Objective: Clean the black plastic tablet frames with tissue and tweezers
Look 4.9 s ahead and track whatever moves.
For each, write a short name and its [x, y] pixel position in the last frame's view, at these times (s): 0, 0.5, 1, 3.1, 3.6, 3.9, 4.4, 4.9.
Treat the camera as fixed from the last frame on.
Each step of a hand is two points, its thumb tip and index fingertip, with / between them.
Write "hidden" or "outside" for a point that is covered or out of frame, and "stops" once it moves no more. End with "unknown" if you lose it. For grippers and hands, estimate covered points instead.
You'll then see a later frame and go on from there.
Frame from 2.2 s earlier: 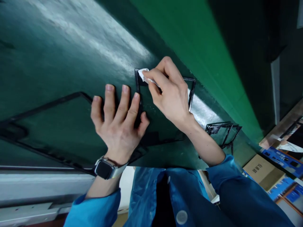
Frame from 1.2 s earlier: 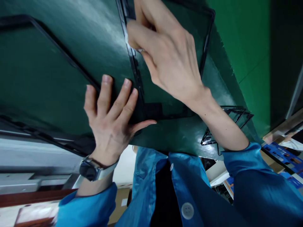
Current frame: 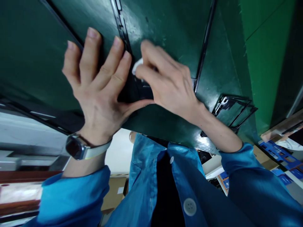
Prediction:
black plastic tablet frame: [163, 28] [167, 33] [164, 39] hidden hidden hidden [185, 84] [191, 78]
small white tissue: [137, 67] [139, 87] [155, 89] [195, 103] [197, 105] [214, 90] [220, 62] [216, 53]
pink and white tweezers: hidden hidden hidden [200, 107] [211, 101] [218, 97] [225, 72] [219, 65]
left hand: [152, 104]/[128, 54] [152, 105]/[136, 60] [154, 105]/[137, 62] unknown
right hand: [140, 74]/[143, 85] [141, 91]/[144, 99] [159, 93]/[158, 100] [198, 105]/[193, 100] [200, 106]/[197, 102] [215, 92]/[212, 88] [226, 66]/[219, 62] [224, 56]/[215, 50]

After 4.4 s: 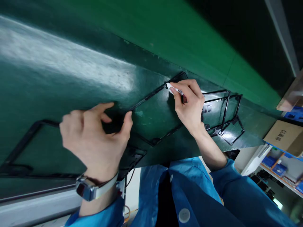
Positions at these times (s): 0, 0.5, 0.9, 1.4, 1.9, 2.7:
black plastic tablet frame: [159, 112] [162, 105] [162, 102] [160, 103] [160, 98] [159, 99]
small white tissue: [169, 87] [164, 81] [155, 83] [175, 63] [142, 94] hidden
pink and white tweezers: [178, 91] [173, 86] [178, 79] [184, 69] hidden hidden
left hand: [128, 115]/[111, 107] [131, 115]/[128, 105] [129, 115]/[133, 105] [130, 116]/[135, 104] [133, 119]/[124, 106] [135, 118]/[125, 113]
right hand: [175, 88]/[170, 86] [170, 80]/[163, 78] [161, 84]/[152, 83] [176, 64]/[169, 66] [147, 98]/[137, 95] [135, 114]/[133, 115]

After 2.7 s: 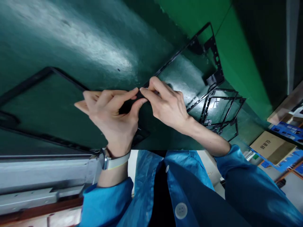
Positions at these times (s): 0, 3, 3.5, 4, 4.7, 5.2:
black plastic tablet frame: [178, 82] [213, 110] stops
black plastic tablet frame: [59, 113] [94, 91] [107, 68] [104, 66] [101, 62] [99, 58]
small white tissue: hidden [128, 88] [50, 80] [40, 81] [49, 70] [48, 73]
pink and white tweezers: hidden [147, 91] [70, 84] [72, 79] [75, 73] [74, 76]
left hand: [147, 96]/[136, 90] [19, 97]/outside [33, 89]/[34, 91] unknown
right hand: [149, 92]/[144, 93] [130, 85]/[124, 87] [54, 76]/[59, 84] [32, 77]/[53, 87] [33, 72]/[54, 83] [38, 71]/[57, 83]

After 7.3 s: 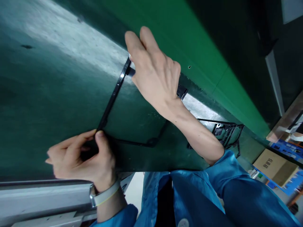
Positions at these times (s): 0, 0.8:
black plastic tablet frame: [140, 107] [143, 125]
small white tissue: [132, 64] [122, 95]
left hand: [107, 136]/[98, 133] [124, 113]/[118, 101]
right hand: [143, 50]/[127, 52] [124, 94]/[127, 98]

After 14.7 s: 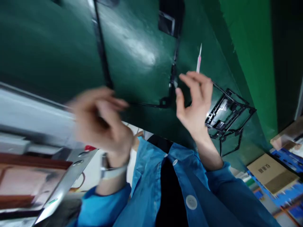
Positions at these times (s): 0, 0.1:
left hand: [122, 117]/[133, 109] [148, 137]/[154, 129]
right hand: [175, 95]/[170, 81] [149, 111]/[139, 101]

